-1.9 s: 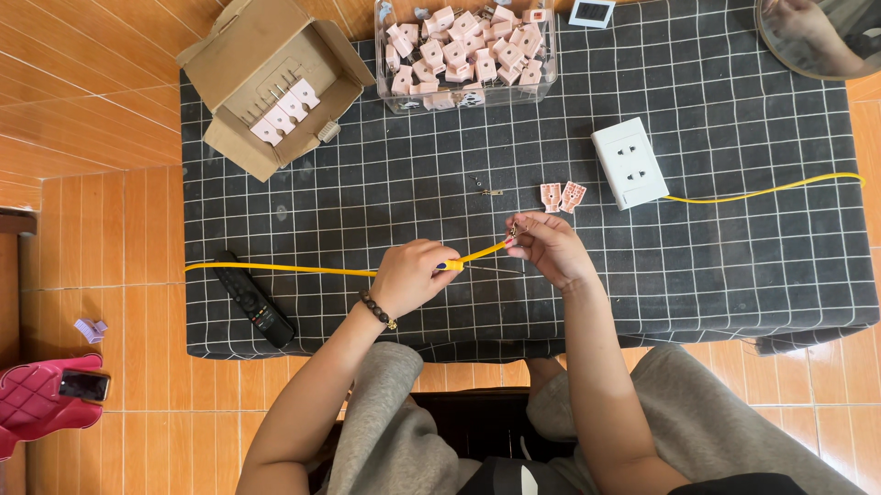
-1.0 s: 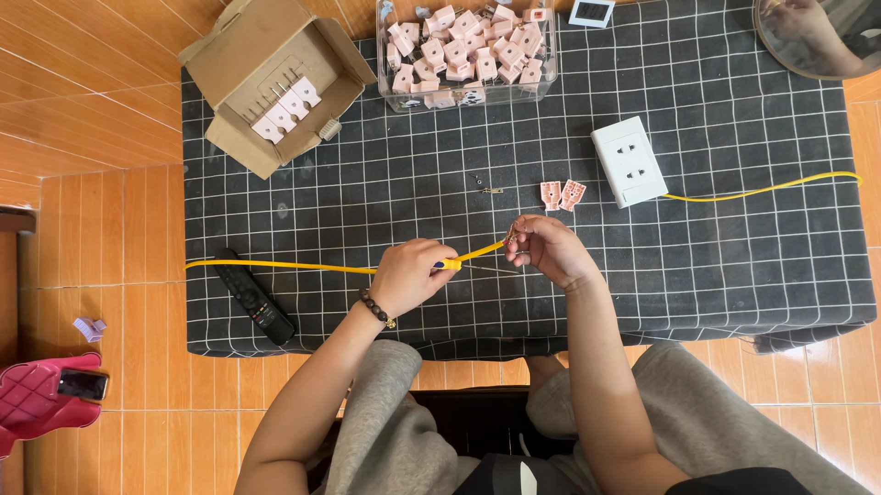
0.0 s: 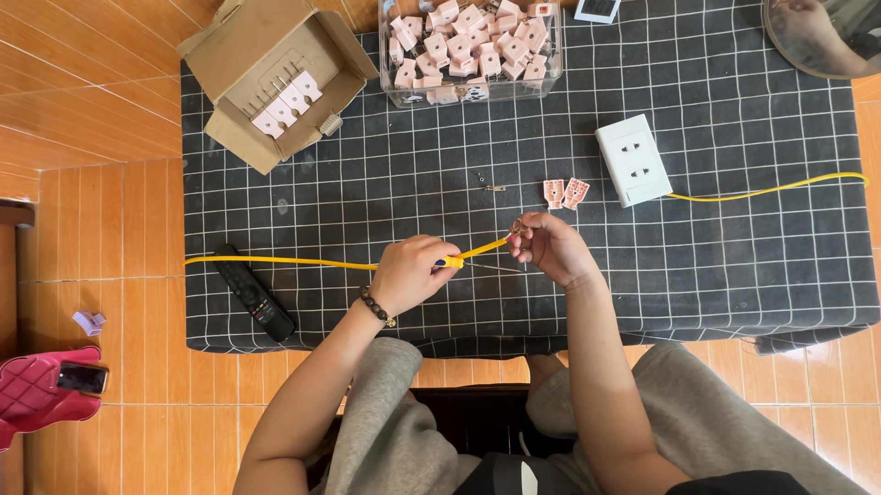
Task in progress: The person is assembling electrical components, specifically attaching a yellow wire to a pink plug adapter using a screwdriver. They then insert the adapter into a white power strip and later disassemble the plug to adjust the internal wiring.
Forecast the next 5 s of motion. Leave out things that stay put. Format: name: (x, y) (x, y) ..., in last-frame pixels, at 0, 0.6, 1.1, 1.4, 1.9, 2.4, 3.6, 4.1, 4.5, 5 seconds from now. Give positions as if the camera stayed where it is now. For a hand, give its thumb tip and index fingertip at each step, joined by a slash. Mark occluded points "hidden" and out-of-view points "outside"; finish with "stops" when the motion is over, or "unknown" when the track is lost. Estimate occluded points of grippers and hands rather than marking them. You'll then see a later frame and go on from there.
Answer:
yellow-handled screwdriver: (456, 263) (455, 254) (452, 232) (442, 216) (466, 224) (453, 223) (443, 233) (457, 258) (463, 261) (459, 250)
pink plug housing half: (575, 193) (575, 193) (575, 193) (575, 193) (575, 193) (575, 193) (525, 217) (495, 261) (495, 268) (487, 269)
brass plug pin: (518, 227) (554, 205) (520, 224) (493, 240) (487, 236) (482, 233) (471, 241) (481, 264) stops
left hand: (453, 269)/(459, 257) (453, 260)/(456, 253) (464, 237)/(467, 231) (473, 226)/(476, 212) (496, 245)/(499, 235) (483, 239)/(484, 232) (468, 243)/(472, 234) (474, 261)/(482, 256) (479, 265)/(486, 258) (475, 257)/(479, 249)
right hand: (523, 217)/(532, 234) (572, 196)/(569, 213) (547, 201)/(546, 220) (503, 239)/(507, 260) (499, 232)/(491, 236) (528, 201)/(539, 186) (514, 220)/(510, 230) (482, 277)/(492, 291) (475, 280)/(496, 295) (477, 268)/(491, 292)

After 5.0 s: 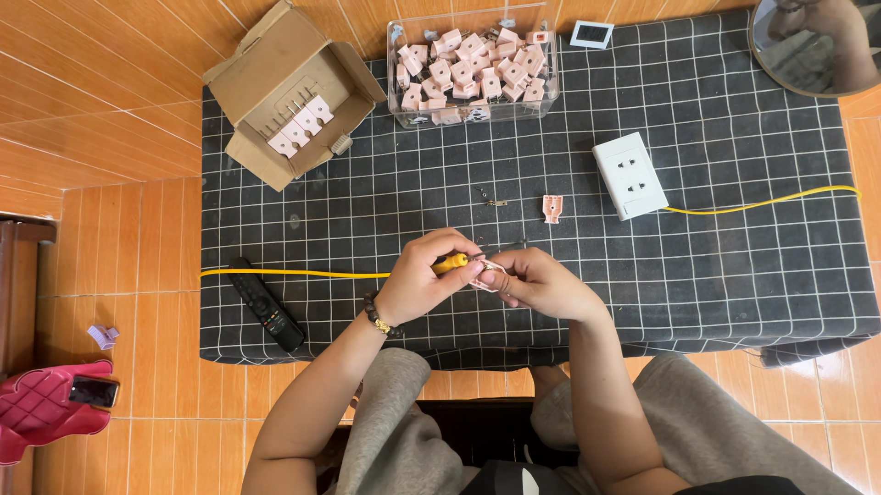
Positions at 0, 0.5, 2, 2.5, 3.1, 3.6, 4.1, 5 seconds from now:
pink plug housing half: (489, 276) (488, 269) (536, 216) (526, 222) stops
brass plug pin: (484, 267) (485, 265) (536, 207) (527, 215) (516, 216) stops
left hand: (478, 265)/(481, 258) (476, 259)/(475, 255) (442, 271)/(446, 255) (457, 270)/(458, 259) (462, 270)/(463, 262) (464, 270)/(476, 255) (459, 260)/(470, 244) (467, 269)/(482, 260)
right hand: (480, 276)/(493, 300) (479, 273)/(498, 294) (528, 213)/(524, 243) (521, 223)/(516, 243) (514, 227)/(518, 245) stops

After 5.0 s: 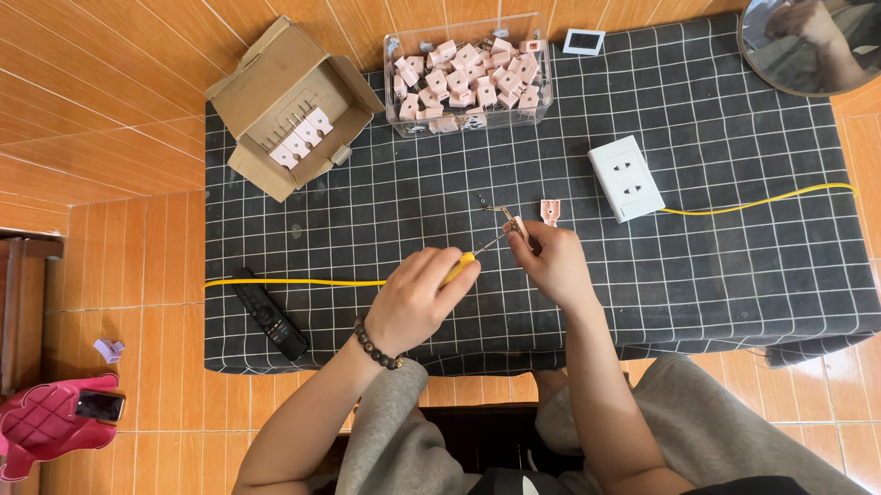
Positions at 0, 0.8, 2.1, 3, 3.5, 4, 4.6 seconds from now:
yellow-handled screwdriver: (467, 258) (467, 257) (457, 248) (398, 249) (408, 254) (404, 261) (445, 286)
pink plug housing half: (518, 230) (521, 230) (496, 213) (487, 236) (484, 244) (509, 230) (493, 261)
brass plug pin: (511, 223) (514, 223) hidden (484, 221) (478, 229) (508, 215) (484, 252)
brass plug pin: (497, 208) (497, 208) hidden (459, 255) (459, 254) (460, 253) (478, 258)
left hand: (464, 273)/(478, 264) (460, 267)/(481, 263) (448, 253)/(458, 246) (438, 242)/(454, 233) (450, 257)/(458, 248) (442, 249)/(449, 244) (463, 256)/(473, 248)
right hand: (510, 236)/(518, 254) (512, 238)/(520, 252) (491, 205)/(483, 210) (490, 229)/(463, 241) (485, 237)/(465, 255) (507, 227)/(502, 248) (488, 252)/(490, 277)

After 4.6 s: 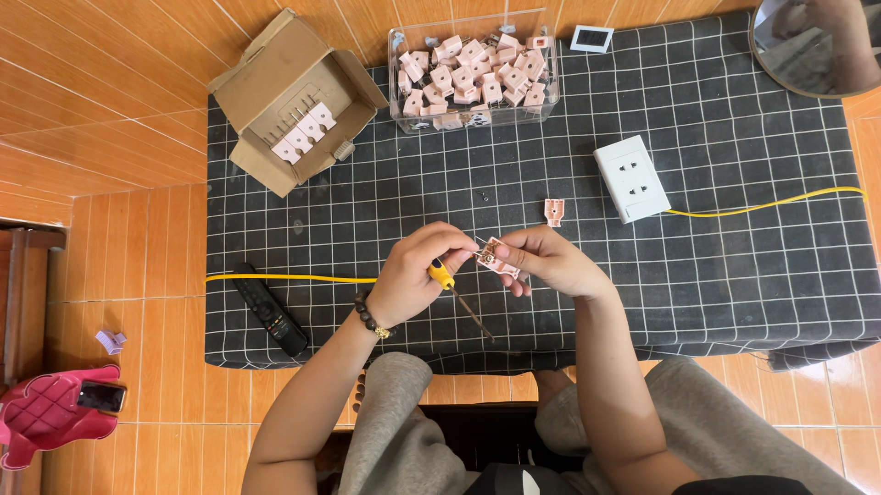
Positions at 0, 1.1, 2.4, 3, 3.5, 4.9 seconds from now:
yellow-handled screwdriver: (449, 283) (412, 237) (448, 253) (451, 253) (457, 253) (459, 248)
pink plug housing half: (498, 258) (510, 239) (517, 225) stops
brass plug pin: (489, 249) (507, 223) (519, 212) (519, 212) (514, 212) (509, 214)
brass plug pin: (483, 256) (497, 230) (508, 214) (507, 213) stops
left hand: (467, 253)/(478, 245) (433, 242)/(438, 226) (452, 267)/(447, 248) (452, 262)/(446, 248) (455, 260)/(466, 252) (463, 258)/(475, 239)
right hand: (493, 249)/(494, 275) (501, 234)/(497, 251) (512, 225)/(503, 230) (509, 225)/(502, 226) (505, 226)/(503, 220) (504, 232)/(501, 223)

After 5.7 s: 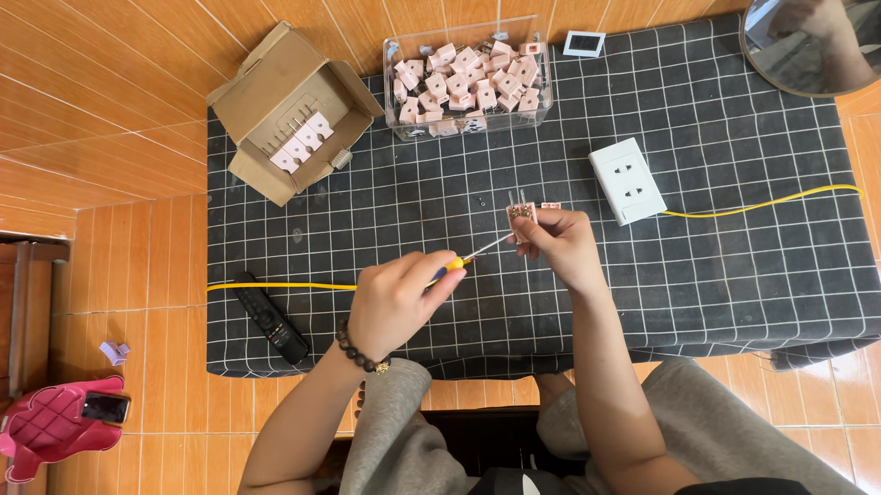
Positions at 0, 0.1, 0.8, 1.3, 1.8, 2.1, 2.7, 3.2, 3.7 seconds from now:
yellow-handled screwdriver: (456, 264) (450, 257) (452, 254) (452, 253) (450, 252) (447, 243) (421, 238) (417, 245) (417, 247)
left hand: (456, 273)/(453, 260) (451, 268)/(450, 255) (451, 263)/(453, 259) (448, 264)/(462, 258) (442, 265)/(465, 254) (441, 251)/(461, 242) (417, 245)/(422, 235) (412, 254)/(418, 242) (412, 255)/(418, 243)
right hand: (517, 221)/(510, 222) (518, 220)/(512, 223) (505, 223)/(503, 222) (505, 226)/(505, 217) (511, 223)/(511, 219) (516, 225)/(515, 219) (514, 235)/(516, 226) (534, 223)/(537, 215) (534, 219)/(536, 214)

